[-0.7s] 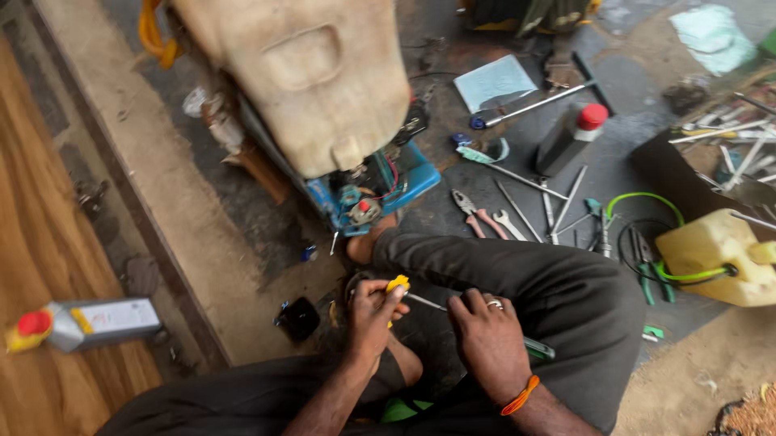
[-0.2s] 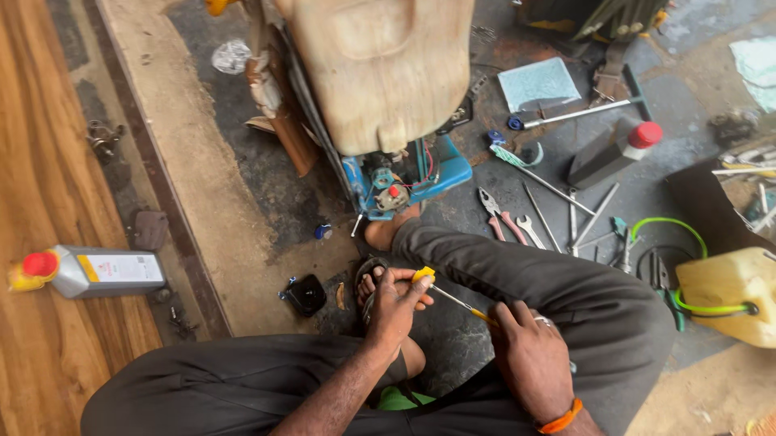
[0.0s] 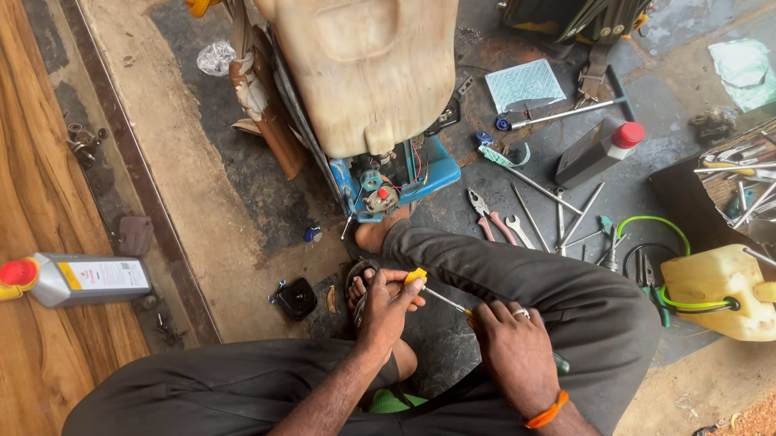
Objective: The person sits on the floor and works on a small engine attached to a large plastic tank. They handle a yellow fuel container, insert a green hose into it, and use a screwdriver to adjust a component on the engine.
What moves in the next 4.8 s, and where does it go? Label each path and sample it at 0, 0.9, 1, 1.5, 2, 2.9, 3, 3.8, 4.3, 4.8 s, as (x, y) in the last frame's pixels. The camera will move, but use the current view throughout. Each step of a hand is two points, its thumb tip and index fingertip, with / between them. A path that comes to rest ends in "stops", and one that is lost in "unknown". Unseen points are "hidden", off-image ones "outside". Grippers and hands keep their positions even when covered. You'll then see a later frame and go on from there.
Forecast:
small yellow plastic lever part: (416, 279) (392, 273) (392, 275) (394, 272) (399, 272) (399, 259) (400, 259) (398, 264) (401, 267) (408, 281)
screwdriver with green and yellow handle: (491, 326) (415, 311) stops
left hand: (416, 283)/(409, 278) (390, 259)/(392, 260) (390, 259)/(391, 260) (393, 261)/(393, 265) (397, 261)/(396, 264) (400, 258)/(399, 260) (399, 258)/(398, 262) (401, 261)/(398, 266) (400, 261)/(398, 265) (401, 266)/(407, 269)
right hand: (473, 323)/(484, 317) (395, 268)/(407, 270) (397, 269)/(408, 266) (400, 270)/(408, 265) (405, 269)/(412, 274) (408, 269)/(412, 273) (408, 269)/(412, 275) (404, 276)/(418, 272) (406, 277)/(416, 274) (409, 288)/(402, 256)

